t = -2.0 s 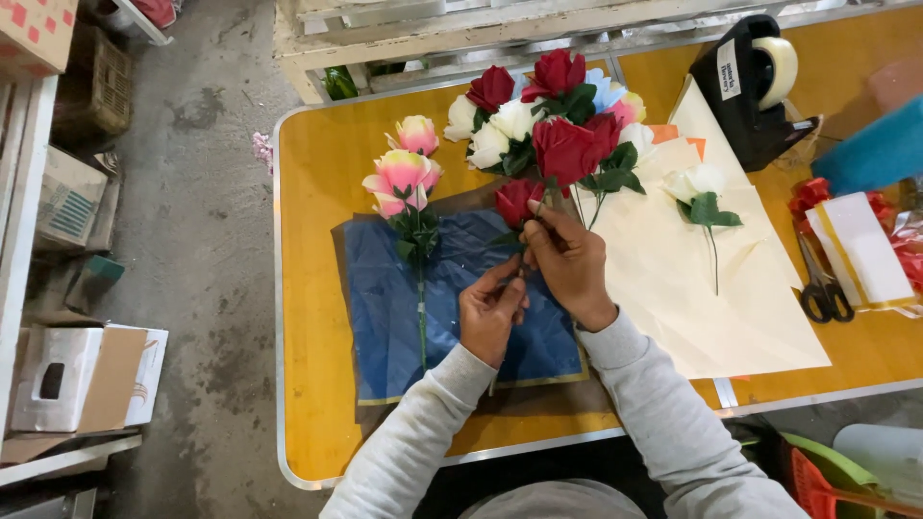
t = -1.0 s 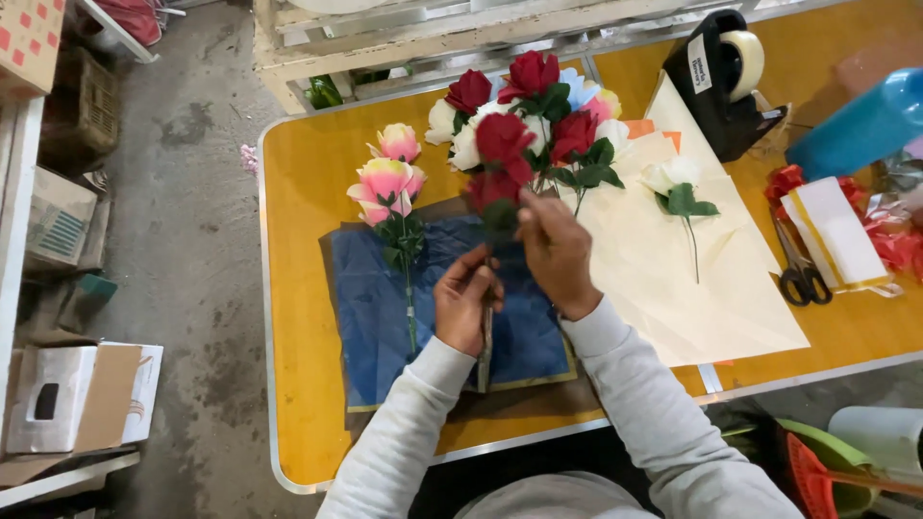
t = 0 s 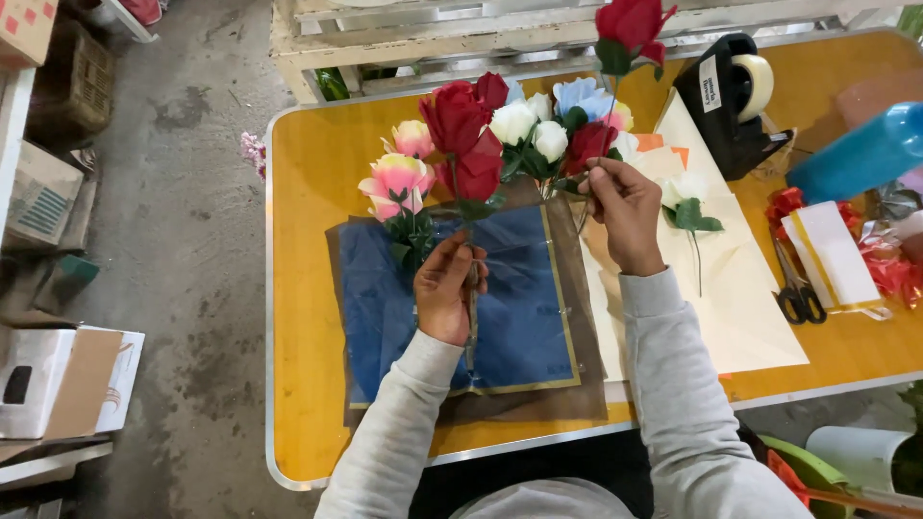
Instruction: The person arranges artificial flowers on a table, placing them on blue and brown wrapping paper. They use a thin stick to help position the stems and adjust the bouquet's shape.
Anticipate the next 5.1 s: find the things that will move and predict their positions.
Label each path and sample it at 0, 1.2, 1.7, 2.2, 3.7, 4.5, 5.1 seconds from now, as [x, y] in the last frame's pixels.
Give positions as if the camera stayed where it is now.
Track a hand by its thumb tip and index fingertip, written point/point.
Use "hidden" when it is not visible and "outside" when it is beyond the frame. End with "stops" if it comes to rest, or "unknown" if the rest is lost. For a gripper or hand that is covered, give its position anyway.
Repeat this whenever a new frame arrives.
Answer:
bunch of red artificial roses on a stick: [472, 176] [480, 185] [477, 186] [470, 181] [486, 188] [518, 265] [519, 275]
large red artificial rose: [626, 40] [671, 46] [658, 49] [647, 48] [555, 85] [630, 183] [675, 152]
left hand: [467, 248]/[467, 232] [485, 255]/[478, 243] [484, 255]/[481, 243] [477, 251]/[479, 243] [494, 261]/[487, 244] [509, 354]/[515, 334] [509, 359]/[519, 336]
right hand: [596, 170]/[590, 160] [587, 182]/[592, 156] [581, 184]/[585, 160] [572, 190]/[575, 167] [517, 226]/[518, 206] [563, 333]/[563, 316] [560, 313]/[564, 294]

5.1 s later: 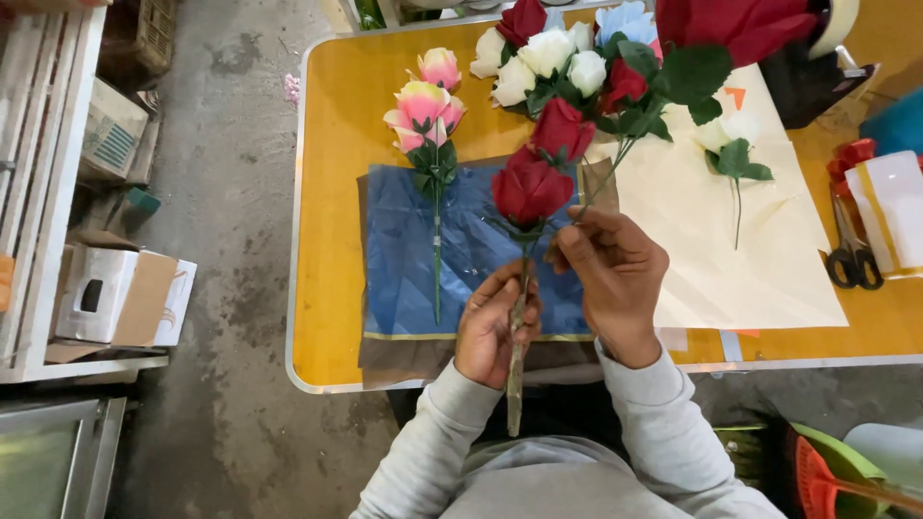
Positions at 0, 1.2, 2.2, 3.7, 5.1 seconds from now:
large red artificial rose: [707, 50] [672, 67] [629, 76] [611, 77] [574, 87]
left hand: [514, 283]/[527, 263] [519, 274]/[532, 256] [531, 278]/[534, 273] [538, 266]/[538, 259] [508, 267]/[510, 253]
right hand: [566, 230]/[572, 212] [546, 226]/[556, 207] [567, 210]/[566, 206] [572, 182]/[569, 173] [546, 166]/[543, 165]

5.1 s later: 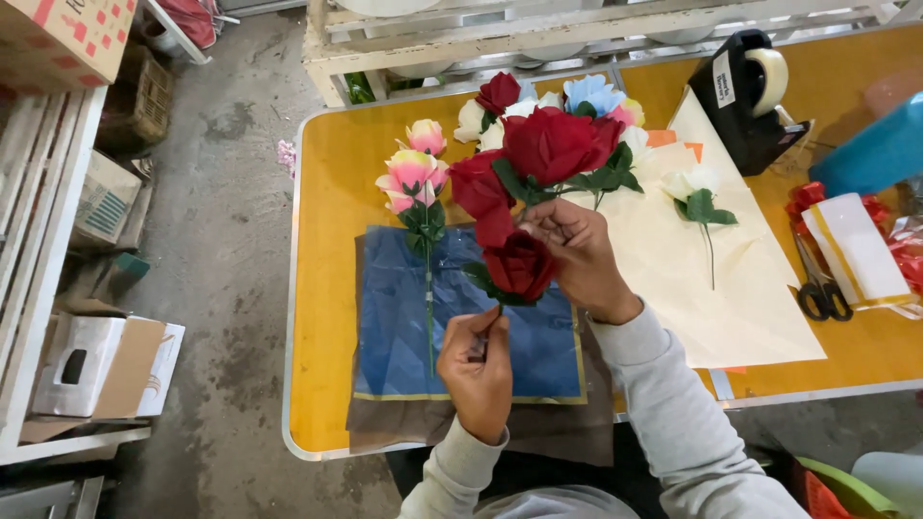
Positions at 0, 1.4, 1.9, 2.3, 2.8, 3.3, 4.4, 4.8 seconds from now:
bunch of red artificial roses on a stick: [513, 257] [524, 267] [509, 271] [483, 257] [459, 180] [480, 156] [485, 168] [485, 169]
large red artificial rose: [547, 156] [568, 156] [523, 158] [505, 130] [461, 55] [483, 55] [495, 71] [493, 73]
left hand: [499, 321]/[500, 307] [509, 343]/[509, 324] [506, 352]/[504, 330] [493, 337]/[496, 316] [476, 254]/[480, 237] [490, 221]/[494, 211] [498, 234]/[494, 214] [498, 233]/[498, 214]
right hand: [527, 225]/[524, 225] [588, 271]/[567, 247] [590, 346]/[585, 335] [586, 347]/[580, 334] [583, 321]/[578, 313] [576, 325]/[571, 317] [591, 190]/[599, 192] [616, 201]/[633, 177]

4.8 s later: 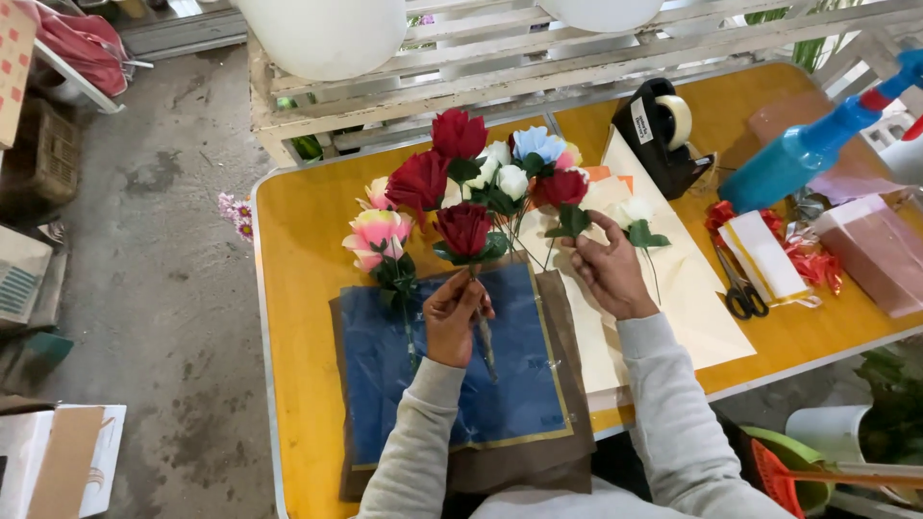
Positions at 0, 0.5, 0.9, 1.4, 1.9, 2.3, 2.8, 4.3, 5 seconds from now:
bunch of red artificial roses on a stick: [460, 226] [459, 223] [426, 199] [441, 217] [465, 217] [479, 223] [468, 219] [465, 229] [470, 230]
large red artificial rose: [459, 141] [468, 145] [419, 106] [451, 140] [473, 132] [480, 141] [488, 145] [500, 148] [509, 150]
red artificial rose with a drooping petal: [564, 196] [622, 226] [649, 245] [553, 288] [551, 273] [609, 257] [510, 270] [564, 255] [527, 248]
left hand: [480, 285]/[477, 266] [478, 280]/[478, 265] [444, 262]/[445, 243] [458, 279]/[457, 265] [471, 279]/[472, 263] [484, 293]/[482, 274] [484, 295]/[480, 281] [482, 301]/[488, 283] [485, 302]/[487, 285]
right hand: [579, 241]/[589, 217] [598, 276]/[609, 256] [621, 289]/[626, 277] [551, 331]/[550, 329] [546, 306]/[540, 297] [579, 284]/[581, 273] [527, 327]/[534, 290] [520, 268]/[525, 275] [503, 269]/[530, 295]

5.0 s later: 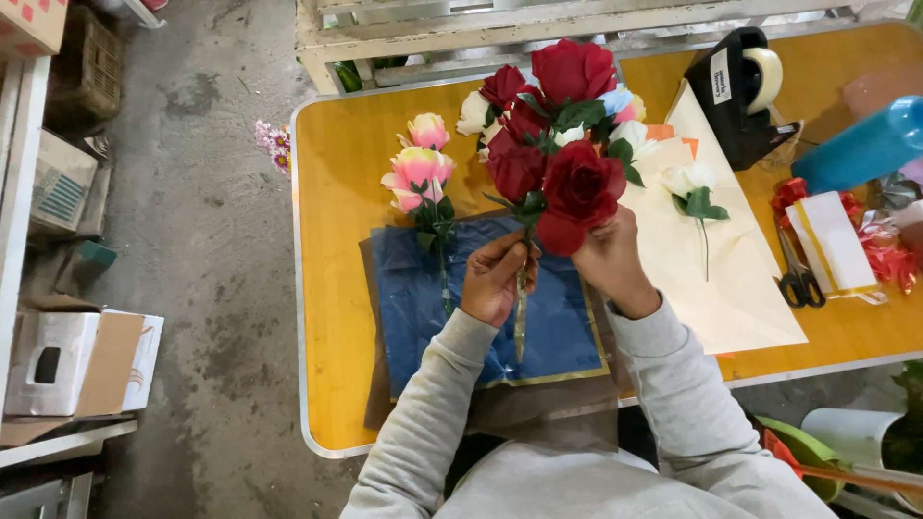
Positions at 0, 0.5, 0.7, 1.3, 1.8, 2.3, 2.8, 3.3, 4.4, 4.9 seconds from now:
bunch of red artificial roses on a stick: [516, 172] [517, 168] [515, 170] [529, 166] [531, 164] [532, 165] [517, 167] [532, 163] [559, 167] [563, 169]
large red artificial rose: [573, 84] [579, 85] [562, 82] [549, 76] [550, 73] [540, 72] [567, 73] [566, 71] [559, 65] [554, 81]
red artificial rose with a drooping petal: [580, 193] [570, 179] [573, 169] [649, 165] [631, 199] [637, 203] [643, 200] [628, 209] [684, 203] [639, 221]
right hand: [550, 214]/[576, 245] [546, 217]/[562, 239] [547, 214]/[566, 231] [588, 195]/[601, 185] [578, 218]/[591, 212] [580, 227]/[598, 206] [585, 218]/[599, 201] [568, 224]/[594, 198] [617, 215]/[624, 203] [566, 225]/[591, 207]

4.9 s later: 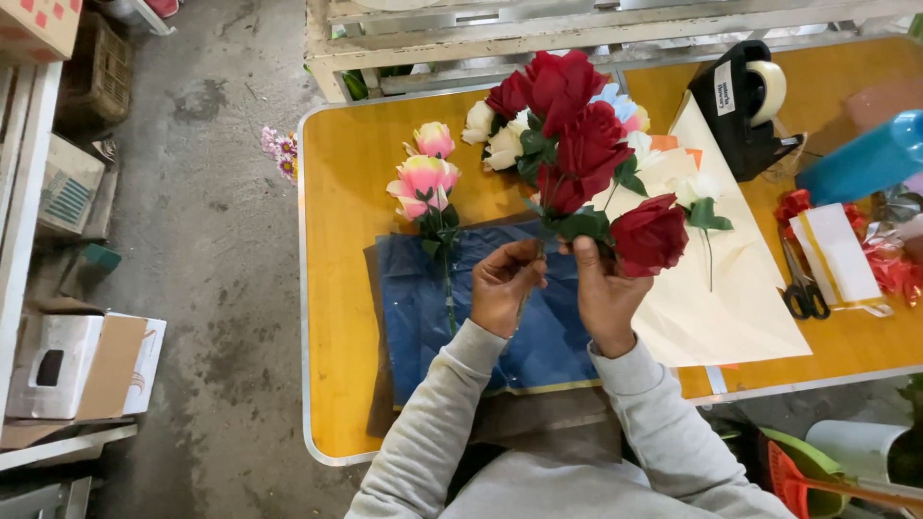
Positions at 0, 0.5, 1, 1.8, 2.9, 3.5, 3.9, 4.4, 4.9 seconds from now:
bunch of red artificial roses on a stick: [568, 182] [567, 185] [570, 189] [563, 171] [550, 169] [552, 150] [560, 149] [554, 151] [562, 148]
large red artificial rose: [560, 95] [554, 99] [566, 102] [545, 96] [528, 108] [521, 102] [529, 96] [524, 101] [547, 100]
red artificial rose with a drooping petal: [643, 235] [644, 236] [653, 242] [586, 206] [507, 188] [528, 189] [543, 178] [537, 189] [552, 187]
left hand: [545, 264]/[538, 247] [548, 266]/[537, 251] [547, 272]/[538, 254] [544, 267]/[538, 253] [531, 255]/[525, 255] [527, 251]/[524, 250] [525, 256]/[524, 243] [528, 259]/[523, 243] [532, 255]/[535, 252]
right hand: [570, 238]/[596, 221] [566, 239]/[593, 224] [587, 243]/[618, 221] [555, 235]/[570, 260] [518, 232]/[526, 233] [527, 230]/[547, 242] [532, 218]/[540, 235] [531, 226]/[538, 238] [540, 225]/[541, 241]

